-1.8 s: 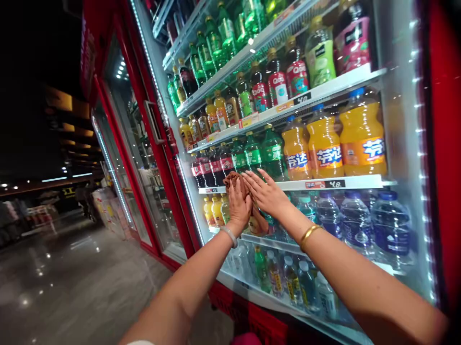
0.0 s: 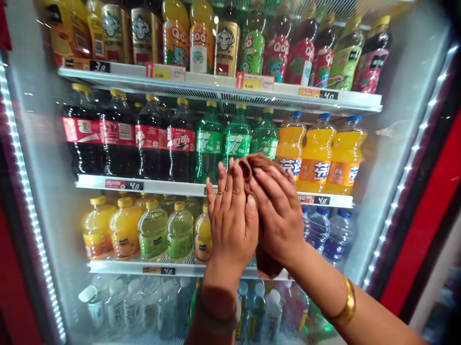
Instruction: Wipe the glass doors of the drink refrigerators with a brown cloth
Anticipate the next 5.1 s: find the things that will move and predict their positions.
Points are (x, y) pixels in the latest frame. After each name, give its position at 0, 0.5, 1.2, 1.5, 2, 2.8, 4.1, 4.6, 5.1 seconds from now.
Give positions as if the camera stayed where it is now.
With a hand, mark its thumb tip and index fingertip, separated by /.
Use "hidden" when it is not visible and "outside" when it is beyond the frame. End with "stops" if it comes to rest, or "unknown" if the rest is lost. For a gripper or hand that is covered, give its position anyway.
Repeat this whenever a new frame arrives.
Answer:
brown cloth: (262, 196) (278, 221) (292, 211) (316, 210) (323, 214) (397, 231) (344, 280) (321, 270) (300, 260)
left hand: (254, 200)/(245, 165) (261, 204)/(257, 169) (276, 210)/(271, 177) (282, 211)/(278, 178) (297, 227)/(295, 199) (344, 256)/(343, 224) (306, 267)/(313, 235) (265, 264)/(265, 235) (252, 268)/(255, 237)
right hand: (264, 204)/(264, 178) (267, 219)/(263, 196) (291, 217)/(297, 192) (301, 217)/(306, 192) (314, 225)/(326, 196) (380, 242)/(400, 212) (334, 290)/(340, 264) (310, 281)/(324, 256) (287, 274)/(298, 247)

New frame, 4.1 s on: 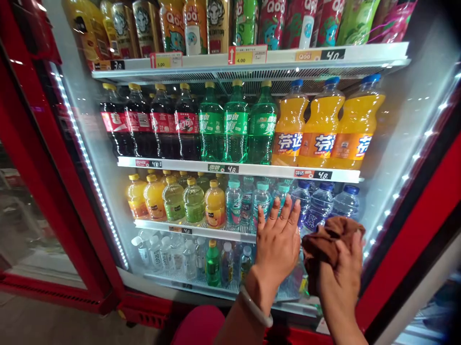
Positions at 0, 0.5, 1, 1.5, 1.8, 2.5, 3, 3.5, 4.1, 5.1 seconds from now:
brown cloth: (330, 243) (306, 233) (285, 223) (272, 222) (247, 229) (266, 226) (265, 232) (244, 229) (233, 217) (201, 219)
left hand: (292, 230)/(299, 203) (257, 227)/(255, 202) (245, 228)/(247, 204) (233, 222)/(227, 198) (230, 221)/(227, 196) (229, 221)/(227, 197) (228, 222)/(226, 198) (208, 218)/(202, 195) (201, 219)/(199, 195) (184, 217)/(182, 195)
right hand: (319, 252)/(328, 230) (296, 241)/(309, 221) (274, 234)/(283, 212) (264, 233)/(271, 213) (246, 245)/(241, 227) (264, 238)/(266, 216) (262, 243)/(263, 225) (248, 241)/(243, 222) (235, 232)/(229, 213) (205, 238)/(191, 221)

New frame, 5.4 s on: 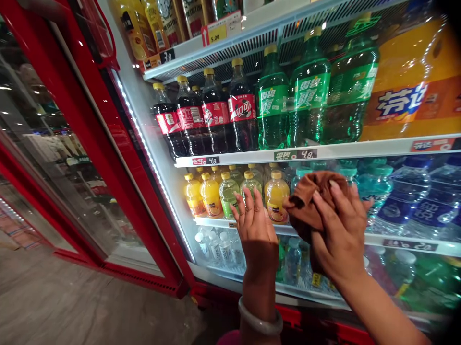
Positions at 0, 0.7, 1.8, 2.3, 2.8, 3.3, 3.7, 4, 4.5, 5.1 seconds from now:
brown cloth: (314, 200) (301, 204) (237, 194) (245, 188) (235, 216) (228, 214) (209, 196) (223, 227) (212, 212) (192, 206)
left hand: (261, 213)/(254, 189) (249, 212)/(241, 189) (237, 214)/(233, 195) (244, 219)/(235, 193) (248, 220)/(233, 200) (242, 218)/(230, 199) (217, 205)/(223, 183) (237, 226)/(234, 207) (221, 223)/(215, 203) (205, 215)/(193, 197)
right hand: (318, 221)/(317, 197) (305, 222)/(302, 201) (245, 211)/(233, 193) (247, 212)/(243, 192) (254, 214)/(238, 197) (247, 207)/(232, 188) (247, 207)/(234, 188) (245, 210)/(232, 190) stops

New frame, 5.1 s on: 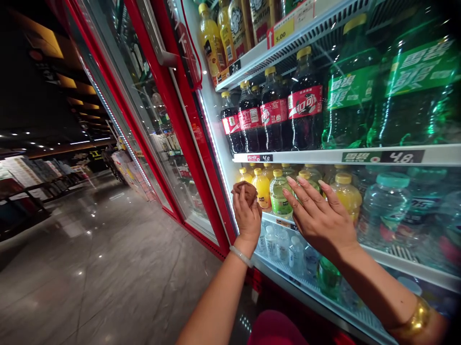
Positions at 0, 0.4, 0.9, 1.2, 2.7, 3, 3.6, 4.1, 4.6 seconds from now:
brown cloth: (245, 195) (245, 190) (246, 196) (243, 213) (317, 247) (349, 258) (386, 259) (411, 283) (415, 277)
left hand: (255, 205)/(246, 187) (253, 200)/(246, 183) (249, 203)/(247, 189) (253, 220)/(243, 206) (312, 257)/(320, 232) (333, 259)/(326, 235) (376, 277)/(344, 239) (372, 274)/(364, 247) (379, 277)/(376, 253)
right hand: (294, 209)/(282, 190) (294, 210)/(284, 190) (272, 211)/(258, 195) (270, 214)/(258, 199) (333, 283)/(321, 257) (356, 279)/(335, 259) (388, 283)/(388, 269) (417, 307)/(418, 290) (420, 297)/(418, 282)

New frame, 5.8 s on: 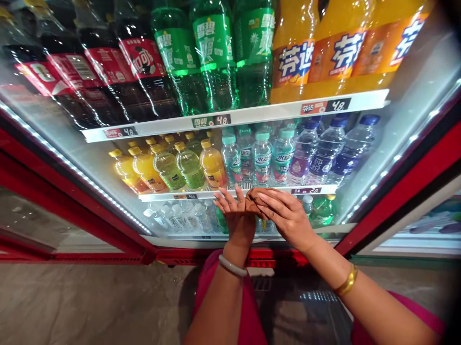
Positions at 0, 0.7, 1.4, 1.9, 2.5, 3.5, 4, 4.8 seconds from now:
brown cloth: (257, 203) (268, 203) (257, 207) (256, 198) (248, 198) (305, 202) (340, 196) (349, 186)
left hand: (245, 205)/(236, 186) (244, 205)/(232, 188) (245, 209)/(240, 194) (246, 205)/(240, 188) (245, 209)/(245, 193) (285, 208)/(289, 191) (309, 208)/(320, 186) (312, 197)/(325, 169)
right hand: (270, 212)/(259, 206) (267, 210)/(257, 205) (265, 216)/(257, 208) (264, 209)/(254, 201) (256, 209)/(244, 204) (307, 211)/(294, 206) (343, 205)/(336, 199) (349, 191)/(352, 176)

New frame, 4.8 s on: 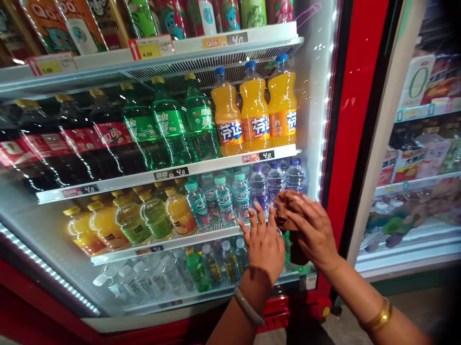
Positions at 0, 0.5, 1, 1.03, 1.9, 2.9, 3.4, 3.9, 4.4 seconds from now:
brown cloth: (291, 218) (298, 206) (312, 203) (312, 201) (283, 218) (257, 197) (236, 201) (235, 200) (251, 205)
left hand: (271, 232)/(271, 206) (277, 233)/(271, 206) (276, 231)/(271, 205) (276, 230)/(271, 204) (269, 230)/(260, 200) (262, 222)/(265, 201) (244, 217)/(248, 201) (250, 219)/(251, 201) (258, 218)/(264, 203)
right hand: (296, 222)/(288, 210) (294, 219)/(291, 207) (305, 215)/(306, 198) (307, 215)/(310, 195) (281, 228)/(278, 214) (269, 213)/(264, 196) (270, 211)/(263, 195) (264, 211)/(258, 194) (265, 209)/(255, 192)

